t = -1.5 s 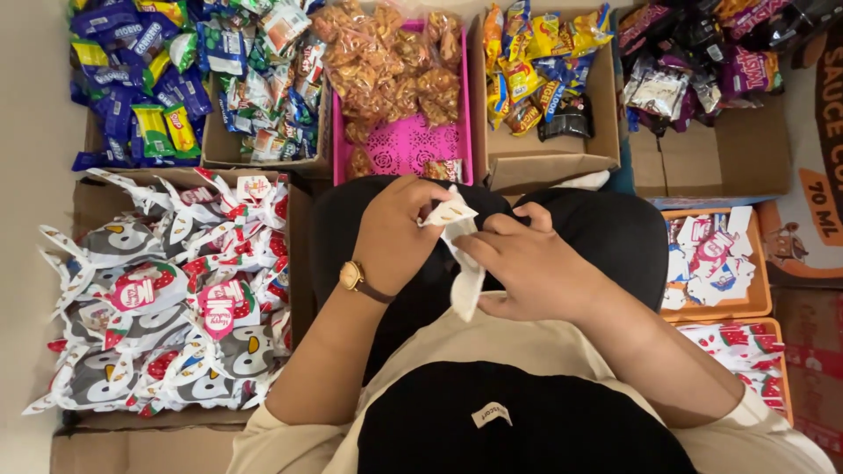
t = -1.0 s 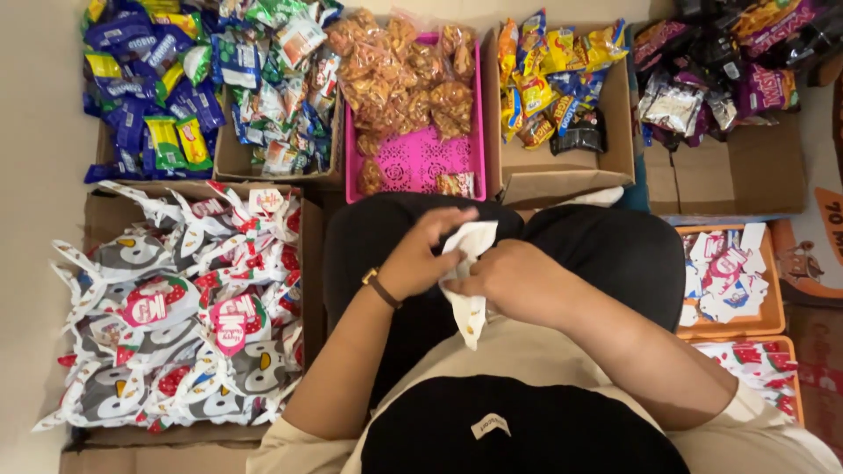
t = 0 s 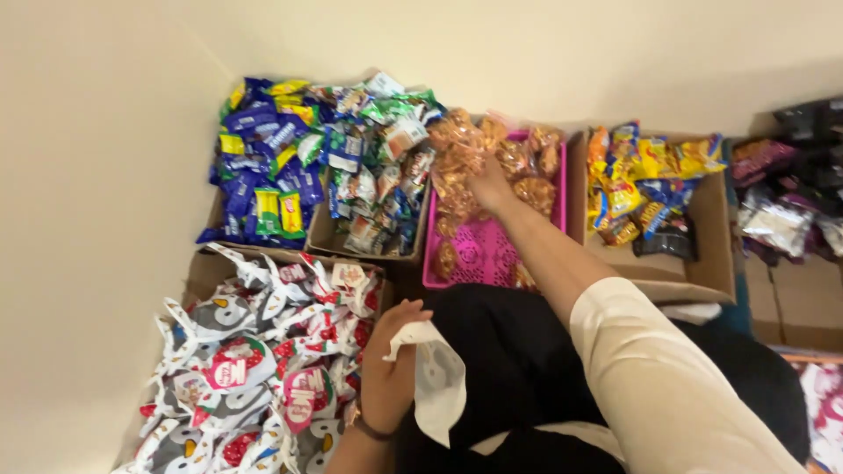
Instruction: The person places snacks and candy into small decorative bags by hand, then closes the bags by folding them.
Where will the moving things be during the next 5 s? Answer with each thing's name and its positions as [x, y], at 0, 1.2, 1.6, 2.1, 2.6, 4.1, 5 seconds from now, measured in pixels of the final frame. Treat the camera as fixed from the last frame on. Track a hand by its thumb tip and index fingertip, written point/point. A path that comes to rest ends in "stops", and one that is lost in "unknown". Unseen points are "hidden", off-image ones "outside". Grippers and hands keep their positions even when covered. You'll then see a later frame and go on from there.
white penguin gift bag: [435, 378] [483, 411] [511, 430] [518, 428] [519, 429] [509, 417] [514, 422]
clear packet of brown snacks: [477, 163] [501, 406] [540, 450] hidden hidden hidden hidden
left hand: [410, 351]/[427, 316] [454, 360]/[446, 316] [486, 375]/[495, 355] [497, 387]/[505, 365] [504, 393]/[497, 366] [501, 396]/[501, 364] [408, 359]/[401, 310]
right hand: [472, 180]/[472, 156] [545, 406]/[522, 374] [578, 471]/[560, 440] [533, 437]/[552, 444] [560, 437]/[535, 415] [521, 410]/[498, 401] [517, 438]/[487, 424]

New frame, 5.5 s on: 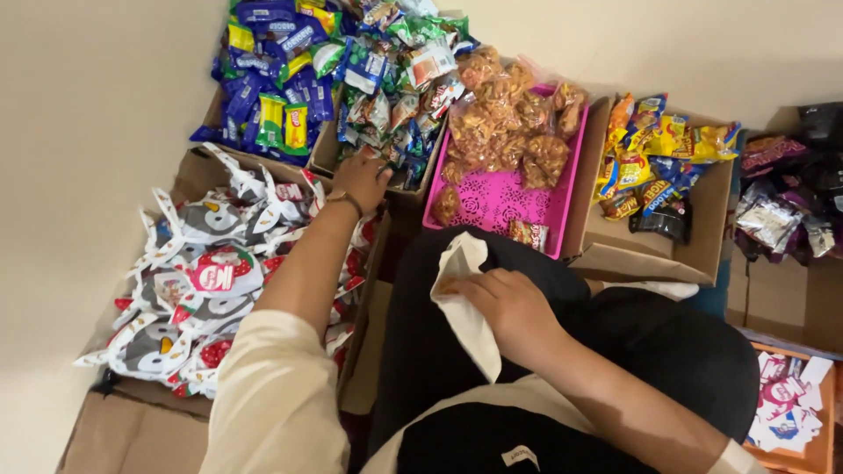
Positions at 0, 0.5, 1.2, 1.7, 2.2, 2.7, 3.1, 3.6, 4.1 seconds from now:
white penguin gift bag: [465, 303] [461, 279] [472, 293] [474, 333] [480, 365] [474, 346] [472, 344] [467, 347] [475, 347]
green, white and orange snack packet: hidden hidden [375, 152] [451, 356] [459, 332] [468, 321] [473, 332] hidden hidden
left hand: [391, 172]/[382, 165] [388, 170]/[375, 164] [379, 175]/[346, 138] [447, 389]/[435, 328] [469, 346]/[444, 329] [473, 329]/[452, 322] [463, 323]/[451, 322] [465, 321]/[459, 300] [469, 328]/[464, 307]
right hand: [464, 299]/[449, 284] [463, 267]/[445, 257] [469, 289]/[452, 279] [485, 341]/[470, 337] [498, 370]/[481, 371] [492, 371]/[474, 357] [495, 370]/[480, 359] [488, 377]/[478, 355] [506, 363]/[500, 368]

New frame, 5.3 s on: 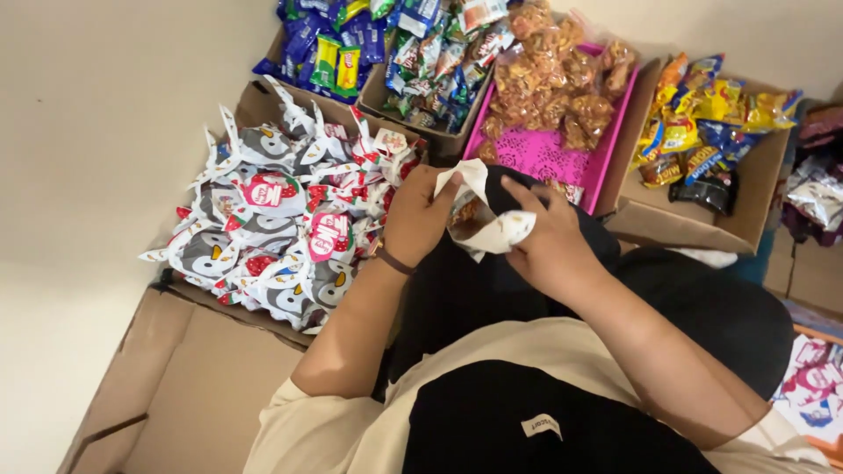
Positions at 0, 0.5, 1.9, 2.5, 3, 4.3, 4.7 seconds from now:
white penguin gift bag: [482, 215] [473, 181] [457, 173] [484, 204] [512, 228] [492, 239] [481, 242]
green, white and orange snack packet: [465, 215] [460, 184] [444, 172] [477, 194] hidden hidden hidden
yellow and green candy packet: [348, 70] [348, 70] [331, 25] [445, 185] [494, 214] [486, 229] [484, 232]
left hand: [458, 172]/[455, 187] [426, 199]/[426, 120] [335, 48]/[306, 8] [406, 178]/[439, 163] [489, 206]/[495, 207] [475, 207]/[472, 194] [467, 211]/[471, 204]
right hand: [510, 253]/[501, 221] [500, 201]/[498, 192] [482, 185]/[477, 183] [505, 232]/[501, 219] [512, 243]/[509, 233] [506, 259]/[513, 251] [506, 265]/[504, 251]

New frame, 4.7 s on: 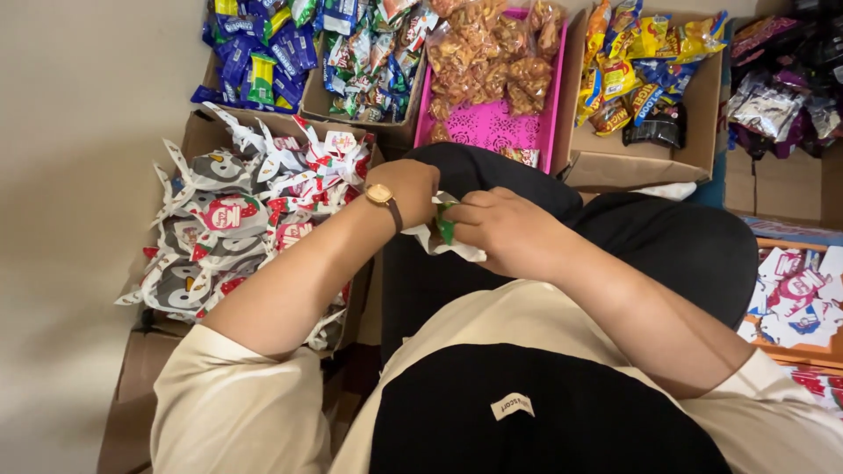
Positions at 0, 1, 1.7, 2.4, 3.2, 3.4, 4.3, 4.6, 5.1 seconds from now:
white penguin gift bag: [444, 234] [453, 234] [453, 240] [452, 255] [457, 219] [459, 218] [493, 219] [499, 219] [514, 227]
yellow and green candy packet: [445, 224] [443, 210] [440, 221] [447, 215] [457, 208] [459, 206] [504, 205] [510, 216] [524, 213]
left hand: [426, 206]/[430, 198] [418, 221]/[443, 189] [434, 233]/[468, 193] [433, 214]/[439, 211] [429, 282]/[381, 157] [465, 263]/[444, 179] [463, 196]/[471, 194] [464, 195]/[472, 198] [518, 232]/[487, 214]
right hand: [472, 253]/[465, 239] [490, 262]/[462, 236] [452, 244]/[454, 243] [446, 245]/[459, 242] [480, 209]/[475, 182] [480, 206]/[486, 161] [526, 184]/[540, 173] [532, 186]/[536, 180] [567, 162]/[573, 170]

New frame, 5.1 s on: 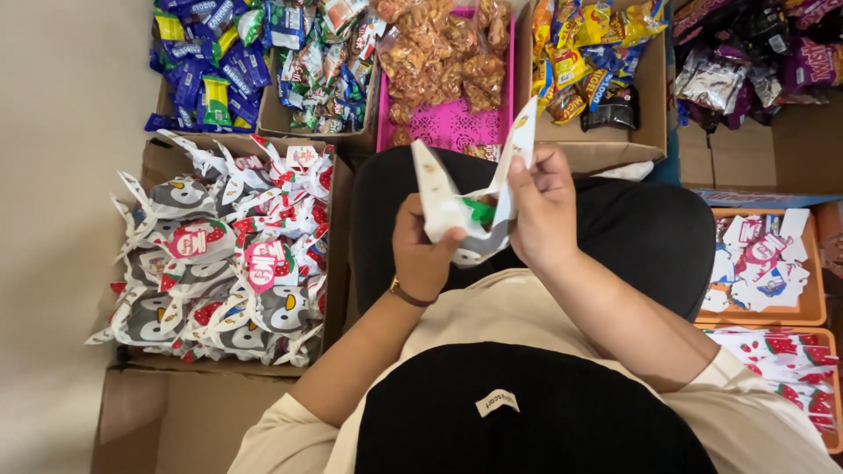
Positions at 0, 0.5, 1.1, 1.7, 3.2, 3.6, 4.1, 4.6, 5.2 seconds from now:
white penguin gift bag: [472, 226] [453, 221] [460, 226] [465, 223] [458, 202] [474, 203] [484, 210] [487, 210] [495, 217]
yellow and green candy packet: [479, 212] [447, 200] [456, 202] hidden [455, 186] [471, 190] [490, 205] [495, 203] [509, 208]
red and white gift tag: hidden hidden hidden hidden hidden hidden hidden [727, 262] [733, 180]
left hand: [475, 231]/[445, 216] [410, 192]/[424, 200] [407, 194]/[427, 194] [410, 189]/[427, 184] [430, 174]/[440, 182] [441, 173]/[449, 169] [456, 183]/[468, 183] [459, 181]/[476, 182] [474, 185]/[482, 205]
right hand: [514, 157]/[521, 164] [473, 193]/[480, 189] [509, 167]/[508, 168] [518, 175]/[493, 184] [789, 236]/[787, 240] [732, 284]/[739, 279] [695, 261]/[716, 248] [759, 253]/[751, 242] [748, 174]/[749, 180]

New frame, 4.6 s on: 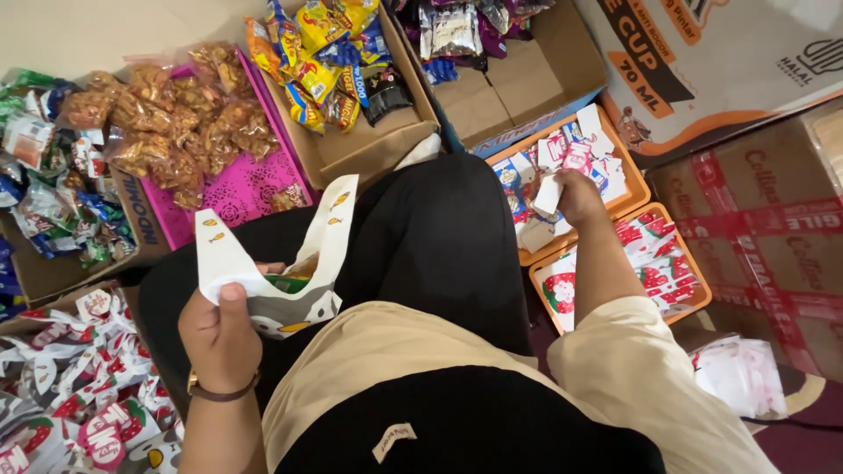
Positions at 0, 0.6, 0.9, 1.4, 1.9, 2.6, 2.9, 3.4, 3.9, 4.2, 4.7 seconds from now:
white penguin gift bag: [283, 292] [279, 306] [267, 308] [281, 294] [293, 292] [291, 290] [293, 292] [304, 297] [305, 293] [310, 308] [321, 304]
yellow and green candy packet: [287, 282] [288, 289] [284, 292] [290, 288] hidden hidden hidden hidden hidden [318, 295] [319, 287]
red and white gift tag: [547, 195] [500, 139] [485, 136] [391, 196] [361, 191] [356, 222] [370, 226] [367, 213] [372, 234] [375, 251] [340, 265]
left hand: [231, 287]/[258, 271] [231, 294]/[264, 298] [244, 297]/[260, 298] [263, 299]/[260, 300] [273, 306]/[269, 299] [267, 304]/[266, 300] [270, 303]/[271, 297] [278, 307]/[284, 298] [282, 302]/[282, 295] [288, 296]/[302, 277] [289, 288]/[312, 268]
right hand: [561, 178]/[555, 170] [506, 130]/[511, 133] [500, 122]/[505, 116] [419, 161]/[405, 171] [395, 204]/[374, 185] [394, 236]/[377, 226] [392, 222]/[369, 213] [395, 211]/[388, 199] [410, 217]/[386, 212] [387, 234]/[392, 229] [370, 261]/[343, 215]

